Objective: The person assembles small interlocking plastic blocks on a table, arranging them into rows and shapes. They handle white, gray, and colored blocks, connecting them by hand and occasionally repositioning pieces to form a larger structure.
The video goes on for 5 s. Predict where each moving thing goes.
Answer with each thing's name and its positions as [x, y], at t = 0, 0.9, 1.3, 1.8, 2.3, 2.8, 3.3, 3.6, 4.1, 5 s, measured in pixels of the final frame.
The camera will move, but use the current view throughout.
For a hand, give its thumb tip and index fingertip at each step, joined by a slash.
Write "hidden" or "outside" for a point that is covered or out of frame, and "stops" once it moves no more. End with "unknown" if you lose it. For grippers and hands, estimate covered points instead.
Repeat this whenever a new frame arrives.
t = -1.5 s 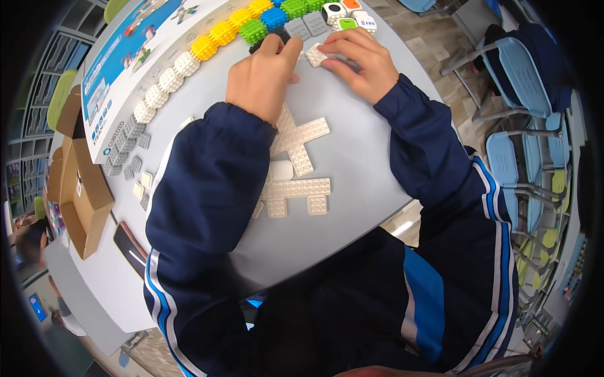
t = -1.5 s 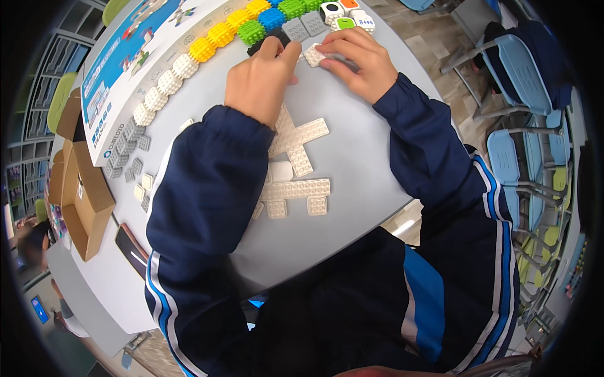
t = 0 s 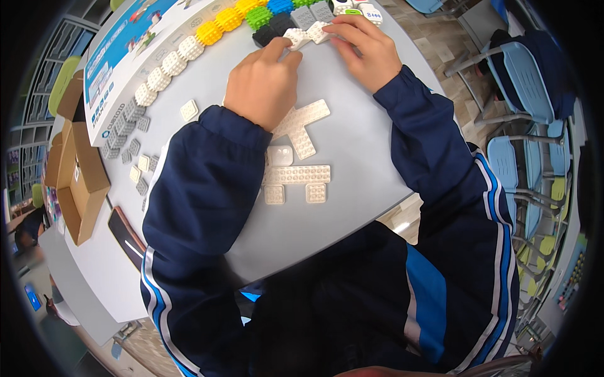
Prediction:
white studded block: [318, 32] hidden hidden [303, 39] stops
white studded block: [296, 38] hidden hidden [283, 45] stops
white square tile: hidden [155, 232] [155, 232] [156, 232] [175, 232] [176, 234] [179, 235] [181, 235] [176, 239] [176, 239]
white square tile: [181, 235] [181, 235] [181, 235] [181, 235] [181, 235] [186, 235] [191, 236] [193, 235] stops
white square tile: [195, 236] [195, 236] [195, 236] [195, 236] [201, 236] [207, 235] [212, 233] [215, 232] [220, 230] [220, 230]
left hand: [287, 65]/[295, 56] [97, 239]/[89, 229] [120, 199]/[116, 188] [160, 238]/[152, 224] [181, 242]/[175, 223] [186, 244]/[181, 225] [190, 241]/[187, 228] [193, 245]/[187, 227] [132, 176]/[122, 161] [147, 166]/[132, 152]
right hand: [336, 40]/[326, 29] [276, 55]/[264, 45] [262, 58]/[243, 47] [242, 148]/[216, 134] [242, 256]/[209, 238] [233, 250]/[204, 236] [216, 234]/[206, 235] [219, 234]/[208, 236] [152, 168]/[139, 148] [146, 176]/[147, 145]

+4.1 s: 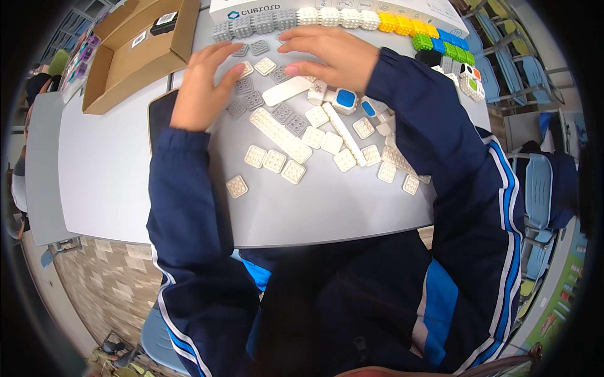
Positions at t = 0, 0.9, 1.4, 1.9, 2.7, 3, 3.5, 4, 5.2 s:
gray square tile: [259, 47] [259, 47] [240, 45] stops
gray square tile: [283, 113] [283, 113] [283, 113] [283, 113] [285, 123] [282, 122] [277, 120] [291, 43] [282, 44]
gray square tile: [296, 124] [296, 124] [296, 124] [296, 124] [298, 132] [296, 131] [293, 129] [302, 49] [295, 44]
left hand: [244, 69]/[242, 48] [252, 74]/[244, 52] [251, 71]/[236, 50] [243, 63]/[234, 43] [236, 83]/[225, 67] [232, 78]/[223, 65] [228, 76]/[220, 64] [225, 77]/[217, 67] [227, 80]/[219, 70]
right hand: [289, 74]/[281, 50] [256, 80]/[263, 58] [247, 85]/[250, 56] [254, 82]/[248, 52] [307, 131]/[284, 112] [307, 138]/[282, 122] [305, 135]/[275, 117] [305, 61]/[291, 42] [297, 48]/[291, 41]

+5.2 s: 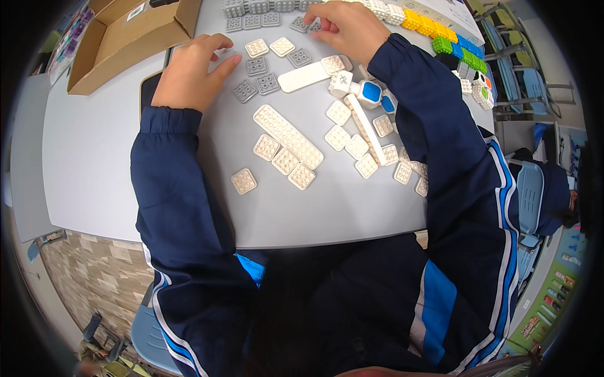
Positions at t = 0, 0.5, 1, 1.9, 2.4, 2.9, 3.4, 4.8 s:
gray square tile: [300, 25] [290, 20] [288, 20] [293, 18] stops
white square tile: [257, 48] [257, 48] [256, 48] [287, 48] [291, 44] [290, 44] [290, 44] [306, 36]
white square tile: [282, 46] [282, 46] [282, 46] [317, 44] [312, 44] [309, 44] [309, 44] [324, 37]
left hand: [236, 58]/[226, 46] [240, 59]/[236, 49] [244, 59]/[240, 49] [275, 65]/[280, 47] [291, 73]/[288, 47] [259, 46]/[246, 25] [248, 42]/[231, 23] [249, 43]/[241, 22]
right hand: [315, 32]/[309, 23] [309, 30]/[306, 25] [301, 24]/[302, 22] [324, 65]/[320, 47] [313, 60]/[311, 38] [309, 43]/[311, 33] [310, 48]/[307, 40] [330, 47]/[308, 37]

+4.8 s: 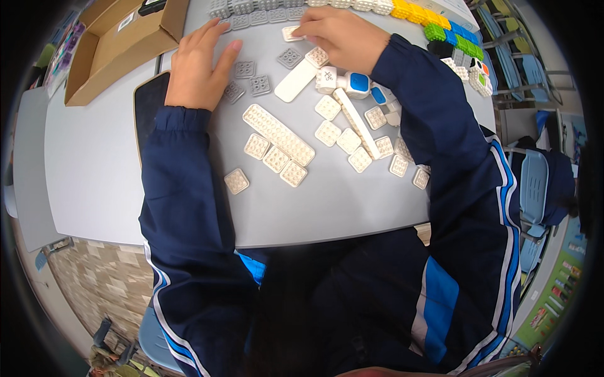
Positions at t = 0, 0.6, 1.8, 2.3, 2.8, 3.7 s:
white square tile: [293, 33] [315, 13] stops
white square tile: [311, 32] [332, 13] stops
white square tile: hidden [357, 43] [359, 35] [364, 34] [364, 34] [349, 14]
white square tile: hidden [356, 63] [361, 49] [377, 46] [378, 39] [366, 15]
left hand: [235, 45]/[226, 24] [237, 50]/[228, 29] [235, 52]/[227, 34] [238, 55]/[229, 38] [230, 50]/[222, 33] [232, 50]/[224, 33]
right hand: [317, 42]/[295, 34] [332, 23]/[325, 16] [361, 42]/[354, 30] [373, 40]/[361, 31] [370, 45]/[369, 30] [363, 19]/[363, 15]

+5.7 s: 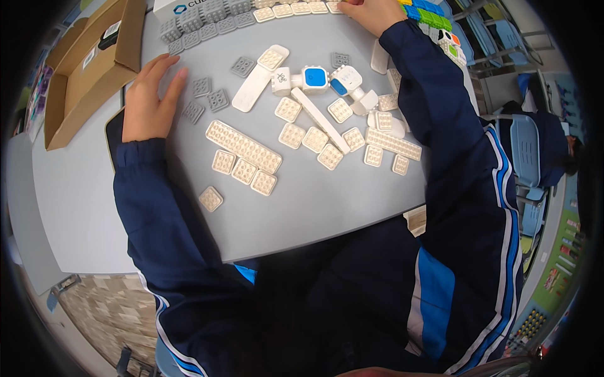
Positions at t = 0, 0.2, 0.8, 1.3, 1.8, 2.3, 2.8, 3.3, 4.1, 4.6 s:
long white plate: [243, 146] [243, 146] [243, 146] [245, 140] [239, 137] [227, 90] [224, 94] [219, 93] [220, 90] [216, 89]
long white plate: [321, 120] [321, 120] [321, 120] [330, 123] [371, 89] [393, 133] [390, 138] [400, 123] [374, 47] [383, 28]
long white plate: [394, 143] [394, 143] [394, 143] [394, 143] [394, 143] [394, 143] [391, 142] [399, 129] [371, 52] [380, 32]
left hand: [180, 71]/[174, 59] [179, 67]/[174, 54] [190, 70]/[184, 58] [237, 143]/[245, 122] [231, 142]/[234, 128] [220, 99]/[212, 90] [214, 100]/[209, 92] [209, 99]/[206, 92] [212, 95]/[208, 87] [208, 94]/[203, 85]
right hand: [347, 5]/[356, 9] outside/[351, 1] [303, 68]/[292, 50] [323, 107]/[315, 81] [386, 92]/[389, 80] [405, 133]/[399, 122] [393, 154]/[393, 129] [408, 141]/[411, 118] [366, 46]/[374, 41] [373, 30]/[391, 18]

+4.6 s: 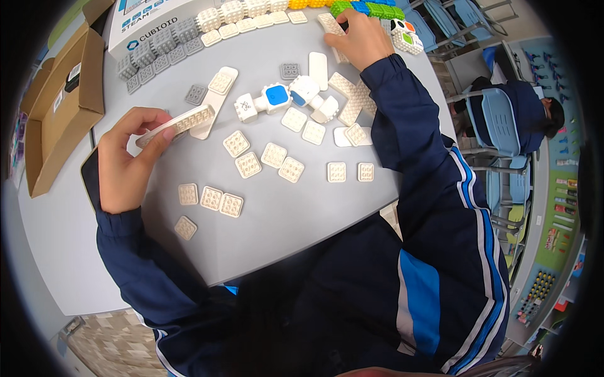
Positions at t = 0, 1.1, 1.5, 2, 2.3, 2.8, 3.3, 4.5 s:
long white plate: [176, 126] [173, 126] [176, 126] [180, 122] [157, 103] [147, 97] [196, 99] [211, 97]
white square tile: [222, 81] [222, 81] [222, 81] [222, 81] [222, 81] [222, 81] [254, 88] hidden
left hand: [168, 133]/[163, 124] [164, 132]/[161, 123] [167, 131]/[164, 122] [171, 128]/[166, 120] [152, 110]/[152, 103] [143, 108]/[142, 108] [206, 118]/[187, 107] [203, 112]/[198, 84]
right hand: [325, 37]/[343, 22] [337, 48]/[342, 33] [336, 48]/[340, 30] [336, 44]/[342, 26] [336, 74]/[332, 59] [248, 100]/[235, 85] [257, 93]/[250, 79] [242, 83]/[224, 75]

